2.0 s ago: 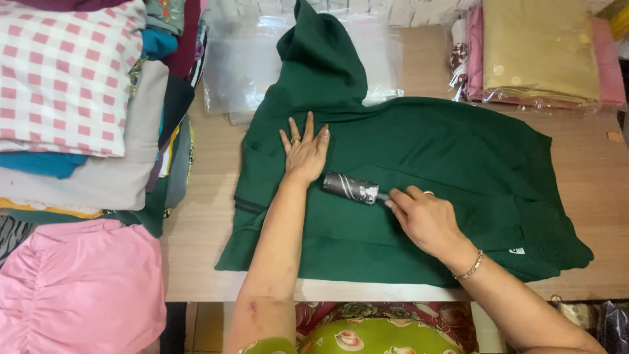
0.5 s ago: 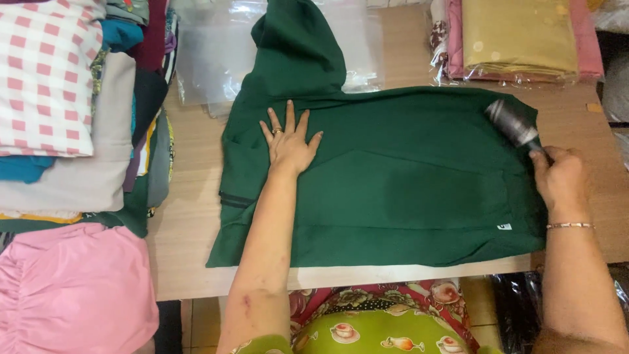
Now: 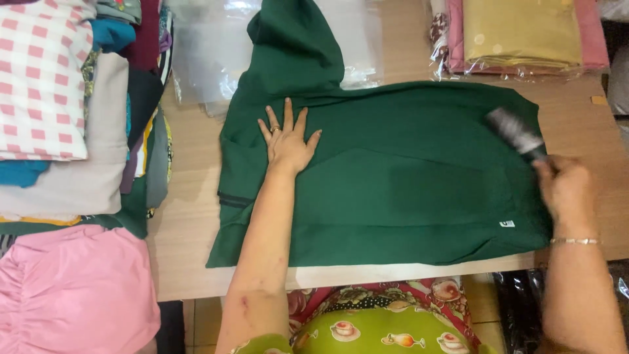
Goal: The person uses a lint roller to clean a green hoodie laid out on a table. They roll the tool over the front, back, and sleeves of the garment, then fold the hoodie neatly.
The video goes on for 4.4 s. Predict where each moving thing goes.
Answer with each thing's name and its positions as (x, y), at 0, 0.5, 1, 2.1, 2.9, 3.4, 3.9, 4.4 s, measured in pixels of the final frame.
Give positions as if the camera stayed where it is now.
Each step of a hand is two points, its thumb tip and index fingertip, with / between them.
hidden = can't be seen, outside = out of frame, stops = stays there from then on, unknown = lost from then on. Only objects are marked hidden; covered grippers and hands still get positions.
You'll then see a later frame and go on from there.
black lint roller: (522, 139) (436, 154) (342, 170) (353, 111) (317, 108) (286, 112) (260, 130) (270, 140)
left hand: (318, 130)/(304, 107) (316, 130)/(301, 108) (279, 124)/(273, 116) (239, 89)/(234, 91) (226, 134)/(239, 122) (216, 147)/(214, 123) (228, 143)/(214, 121) (233, 138)/(220, 118)
right hand: (535, 164)/(539, 164) (465, 170)/(466, 161) (373, 175)/(373, 167) (374, 123)/(380, 115) (338, 118)/(344, 114) (305, 122)/(315, 121) (281, 132)/(289, 132) (295, 143)/(305, 141)

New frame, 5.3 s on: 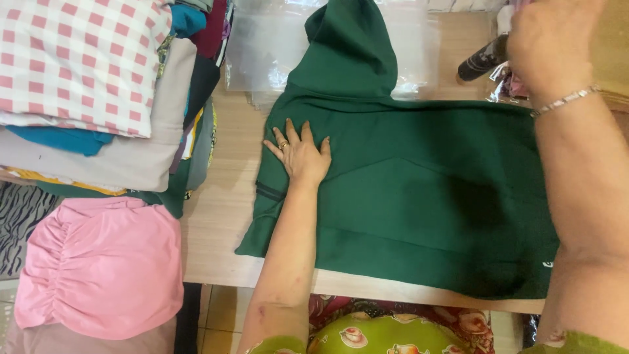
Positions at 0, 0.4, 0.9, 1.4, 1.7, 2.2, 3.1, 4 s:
black lint roller: (494, 53) (479, 60) stops
green hoodie: (413, 185) (413, 185) (413, 185) (396, 182) (411, 193) (423, 202) (417, 214) (413, 223)
left hand: (325, 140)/(306, 124) (325, 140)/(305, 124) (325, 139)/(306, 126) (327, 138)/(307, 122) (306, 144)/(297, 139) (292, 141)/(285, 138) (273, 177)/(279, 162) (265, 195)/(253, 182)
right hand: (537, 39)/(526, 36) (508, 29)/(505, 28) (363, 32)/(389, 18) (356, 16)/(358, 15) (351, 261)/(355, 255) (508, 180)/(512, 131) (555, 245)/(551, 230) (539, 191)/(548, 177)

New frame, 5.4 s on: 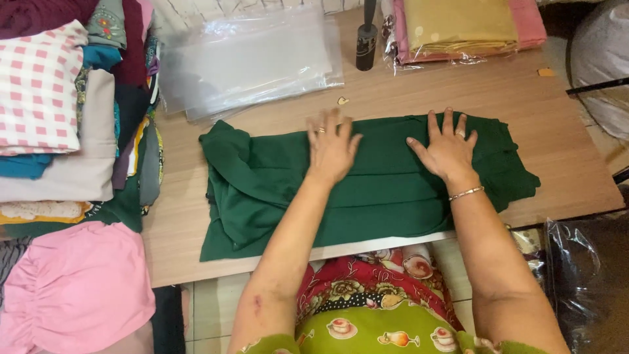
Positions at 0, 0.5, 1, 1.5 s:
left hand: (359, 138)/(351, 121) (381, 161)/(373, 134) (381, 161)/(371, 134) (379, 162)/(369, 137)
right hand: (410, 140)/(431, 115) (488, 115)/(500, 123) (504, 110)/(517, 106) (439, 124)/(451, 106)

